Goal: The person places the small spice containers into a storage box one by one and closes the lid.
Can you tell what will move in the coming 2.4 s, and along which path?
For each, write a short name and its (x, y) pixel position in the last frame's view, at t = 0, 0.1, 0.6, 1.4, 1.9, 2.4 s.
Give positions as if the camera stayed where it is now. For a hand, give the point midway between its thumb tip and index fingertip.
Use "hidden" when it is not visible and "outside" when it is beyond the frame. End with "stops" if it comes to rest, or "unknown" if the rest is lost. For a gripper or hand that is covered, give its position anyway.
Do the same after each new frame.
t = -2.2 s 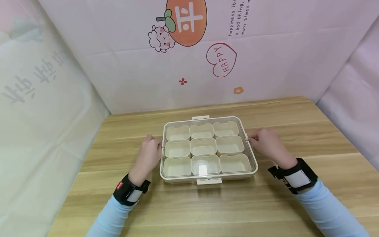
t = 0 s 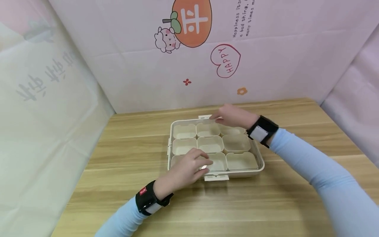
left hand: (215, 168) (217, 170) (223, 173) (224, 172) (226, 171) (227, 167)

